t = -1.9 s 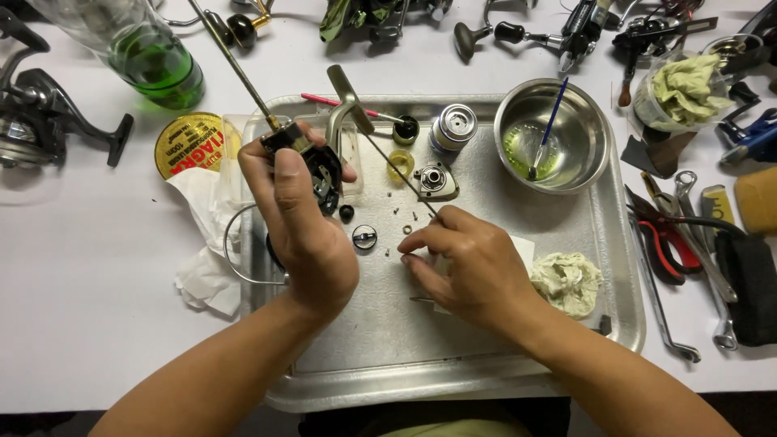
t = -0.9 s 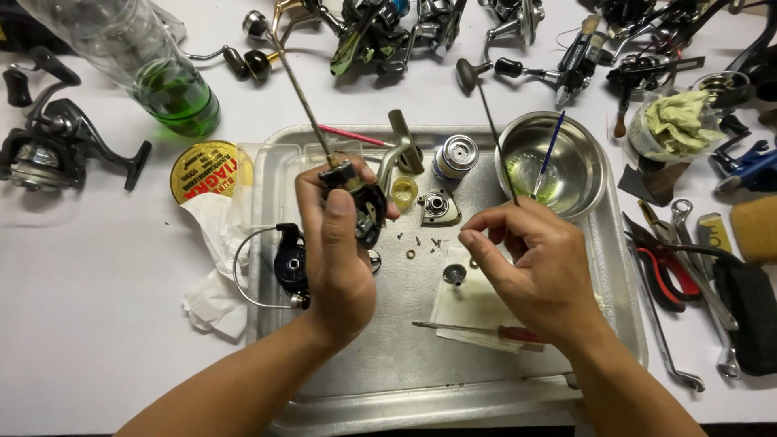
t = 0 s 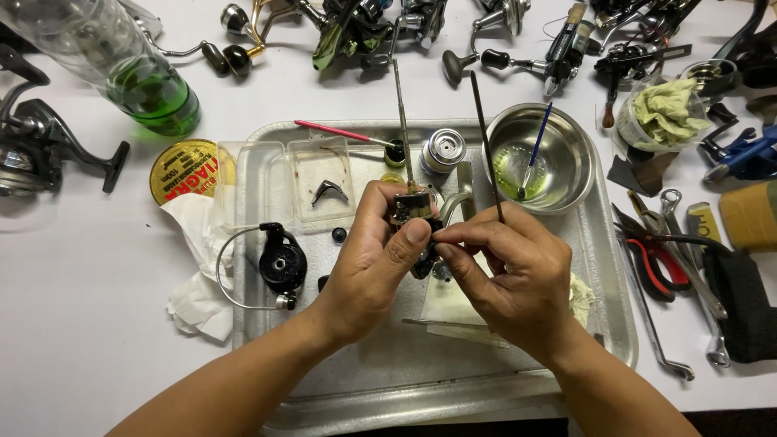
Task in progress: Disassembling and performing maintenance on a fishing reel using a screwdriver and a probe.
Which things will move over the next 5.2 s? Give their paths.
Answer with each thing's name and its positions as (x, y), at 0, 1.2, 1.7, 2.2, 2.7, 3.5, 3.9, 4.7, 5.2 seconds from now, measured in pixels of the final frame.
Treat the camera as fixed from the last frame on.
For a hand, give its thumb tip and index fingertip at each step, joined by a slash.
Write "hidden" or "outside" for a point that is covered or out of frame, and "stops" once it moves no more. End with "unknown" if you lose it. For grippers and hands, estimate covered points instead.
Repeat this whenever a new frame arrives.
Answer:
black fishing reel body with shaft: (416, 212) (421, 216) (423, 225) (421, 222) (422, 215) (421, 214) (422, 218) (428, 225) (426, 225)
long thin screwdriver with red handle: (494, 188) (489, 195) (542, 169) (548, 244) (549, 277) (545, 279) (551, 285) (570, 293) (569, 284)
left hand: (423, 226)/(426, 205) (423, 228)/(429, 209) (415, 217)/(427, 212) (417, 218)/(426, 211) (415, 218)/(420, 210) (421, 225)/(426, 215) (437, 240)/(425, 221) (440, 249)/(425, 225) (436, 249)/(424, 224)
right hand: (440, 243)/(441, 234) (438, 246)/(447, 236) (526, 215)/(559, 178) (592, 259)/(568, 242) (593, 286)/(589, 272) (585, 285)/(578, 272) (598, 296)/(583, 273) (600, 312)/(631, 334) (617, 299)/(630, 283)

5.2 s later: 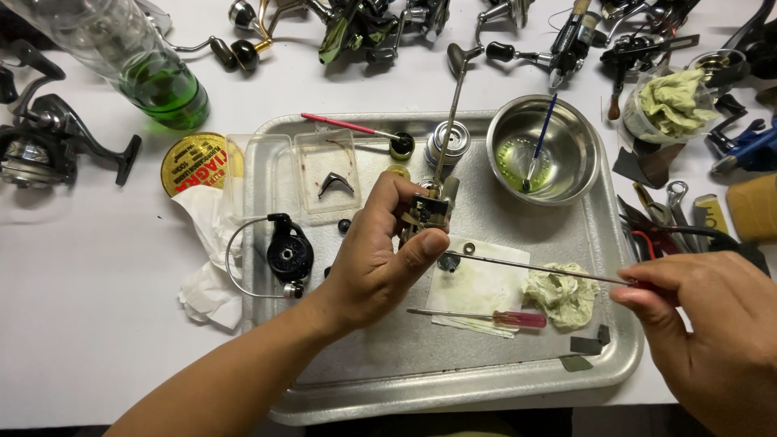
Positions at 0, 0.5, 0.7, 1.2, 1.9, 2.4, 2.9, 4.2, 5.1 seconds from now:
black fishing reel body with shaft: (429, 215) (429, 215) (426, 211) (427, 210) (426, 213) (426, 214) (424, 213) (436, 226) (412, 216)
long thin screwdriver with red handle: (571, 274) (566, 277) (565, 277) (559, 276) (565, 281) (564, 285) (550, 295) (514, 284) (547, 241)
left hand: (438, 237)/(427, 215) (442, 240)/(429, 218) (435, 231)/(419, 215) (435, 230)/(415, 218) (433, 233)/(417, 220) (432, 237)/(423, 218) (430, 235)/(421, 220) (452, 250)/(433, 223) (390, 192)/(415, 187)
right hand: (619, 289)/(632, 274) (623, 292)/(621, 289) (597, 297)/(625, 275) (605, 297)/(616, 274) (604, 302)/(627, 282) (618, 298)/(619, 294) (608, 324)/(587, 292) (574, 310)/(535, 282) (573, 289)/(566, 274)

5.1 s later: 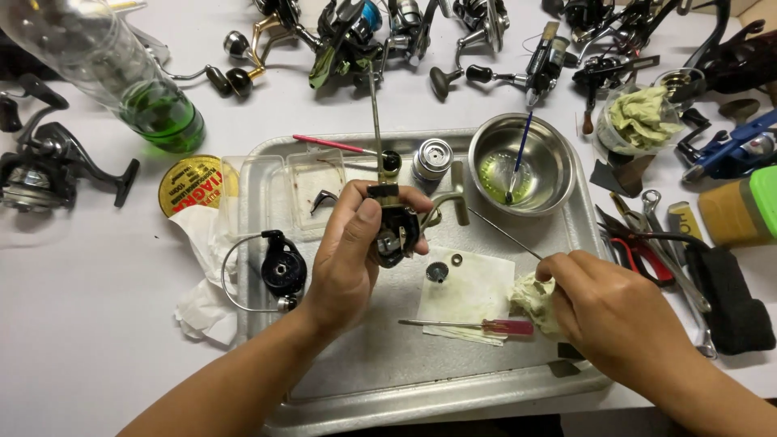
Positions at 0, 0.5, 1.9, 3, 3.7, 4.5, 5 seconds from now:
black fishing reel body with shaft: (396, 227) (397, 225) (399, 211) (402, 220) (430, 257) (449, 279) (450, 278)
long thin screwdriver with red handle: (524, 248) (515, 243) (510, 243) (512, 246) (517, 231) stops
left hand: (375, 205)/(399, 200) (373, 201)/(404, 194) (377, 202)/(390, 186) (384, 203)/(404, 191) (418, 241)/(451, 234) (430, 285)/(473, 257) (429, 290)/(472, 262)
right hand: (554, 294)/(547, 280) (531, 283)/(527, 270) (535, 280)/(529, 269) (536, 277)/(535, 262) (634, 251)/(598, 251) (520, 165)/(514, 161) (525, 170)/(525, 171)

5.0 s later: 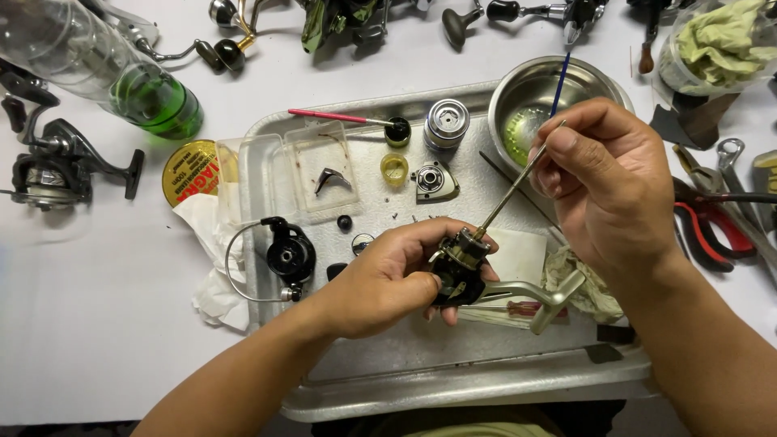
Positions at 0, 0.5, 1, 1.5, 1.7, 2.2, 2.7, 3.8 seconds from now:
right hand: (552, 135)/(552, 137) (555, 142)/(553, 140) (558, 145)/(555, 145) (562, 141)/(562, 143) (565, 138)/(565, 142) (560, 144)/(565, 154) (541, 155)/(548, 160) (512, 174)/(522, 180)

